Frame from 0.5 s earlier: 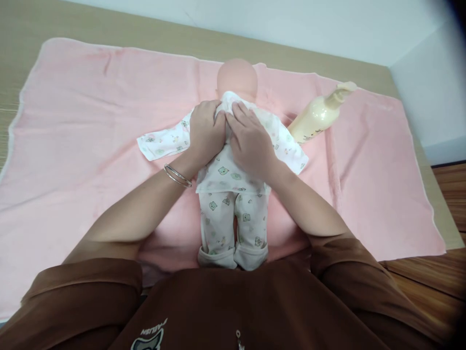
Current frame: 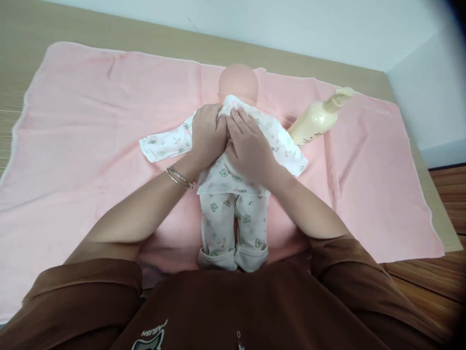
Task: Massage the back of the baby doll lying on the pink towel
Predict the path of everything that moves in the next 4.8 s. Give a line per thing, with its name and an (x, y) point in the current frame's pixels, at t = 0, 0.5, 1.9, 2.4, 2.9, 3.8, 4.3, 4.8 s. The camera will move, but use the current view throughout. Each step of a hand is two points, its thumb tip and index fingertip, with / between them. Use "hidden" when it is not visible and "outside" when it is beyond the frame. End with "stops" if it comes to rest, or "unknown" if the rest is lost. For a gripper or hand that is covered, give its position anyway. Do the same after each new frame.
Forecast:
right hand: (229, 141)/(225, 115) (229, 143)/(224, 120) (241, 122)/(242, 115) (238, 130)/(248, 111) (240, 117)/(248, 122) (238, 117)/(248, 118) (238, 120)/(248, 118) (246, 113)/(246, 115)

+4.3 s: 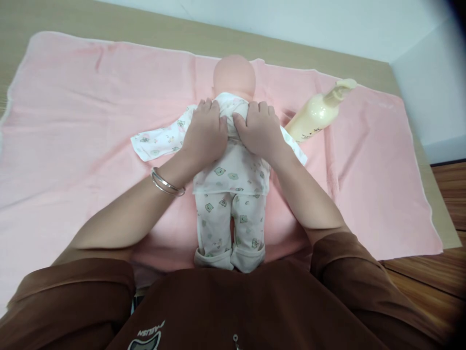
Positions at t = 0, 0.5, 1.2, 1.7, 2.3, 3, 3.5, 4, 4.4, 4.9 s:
left hand: (230, 113)/(228, 115) (233, 123)/(226, 103) (223, 123)/(232, 110) unknown
right hand: (234, 115)/(245, 113) (242, 108)/(242, 110) (240, 108)/(245, 112) (231, 129)/(236, 112) (233, 114)/(243, 115) (234, 118)/(243, 115) (246, 108)/(244, 116) (241, 124)/(239, 115) (237, 129)/(241, 110) (242, 112)/(244, 115)

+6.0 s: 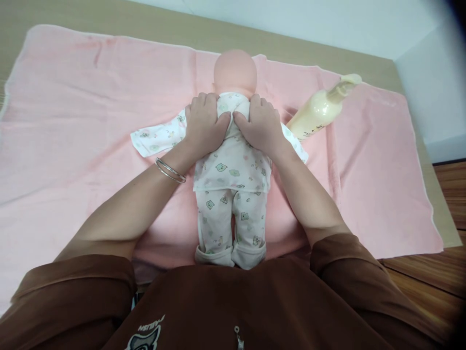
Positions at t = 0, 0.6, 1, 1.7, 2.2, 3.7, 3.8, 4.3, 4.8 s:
left hand: (226, 114)/(224, 104) (232, 112)/(224, 102) (234, 120)/(236, 116) (239, 118)/(233, 105) (241, 128)/(231, 101) (223, 125)/(230, 113) (220, 117)/(225, 117) (233, 109)/(226, 100) (227, 111)/(222, 105)
right hand: (235, 110)/(245, 111) (235, 110)/(247, 110) (240, 106)/(249, 110) (242, 109)/(247, 102) (248, 101)/(243, 112) unknown

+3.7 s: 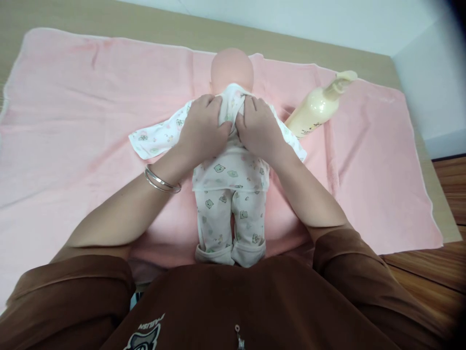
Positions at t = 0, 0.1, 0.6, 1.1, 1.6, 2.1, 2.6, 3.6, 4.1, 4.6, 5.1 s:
left hand: (222, 124)/(228, 112) (218, 117)/(223, 116) (231, 108)/(224, 100) (225, 110)/(220, 104) (223, 118)/(225, 103) (223, 103)/(229, 108) (233, 122)/(236, 104) (237, 114)/(228, 110) (234, 111)/(227, 111) (235, 111)/(225, 104) (231, 112)/(224, 105)

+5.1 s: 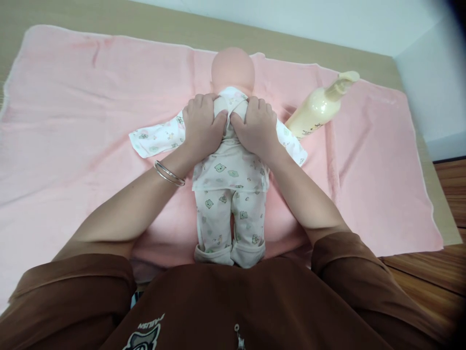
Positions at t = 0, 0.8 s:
left hand: (232, 112)/(224, 105) (212, 85)/(214, 73)
right hand: (234, 109)/(243, 108) (223, 129)/(220, 99)

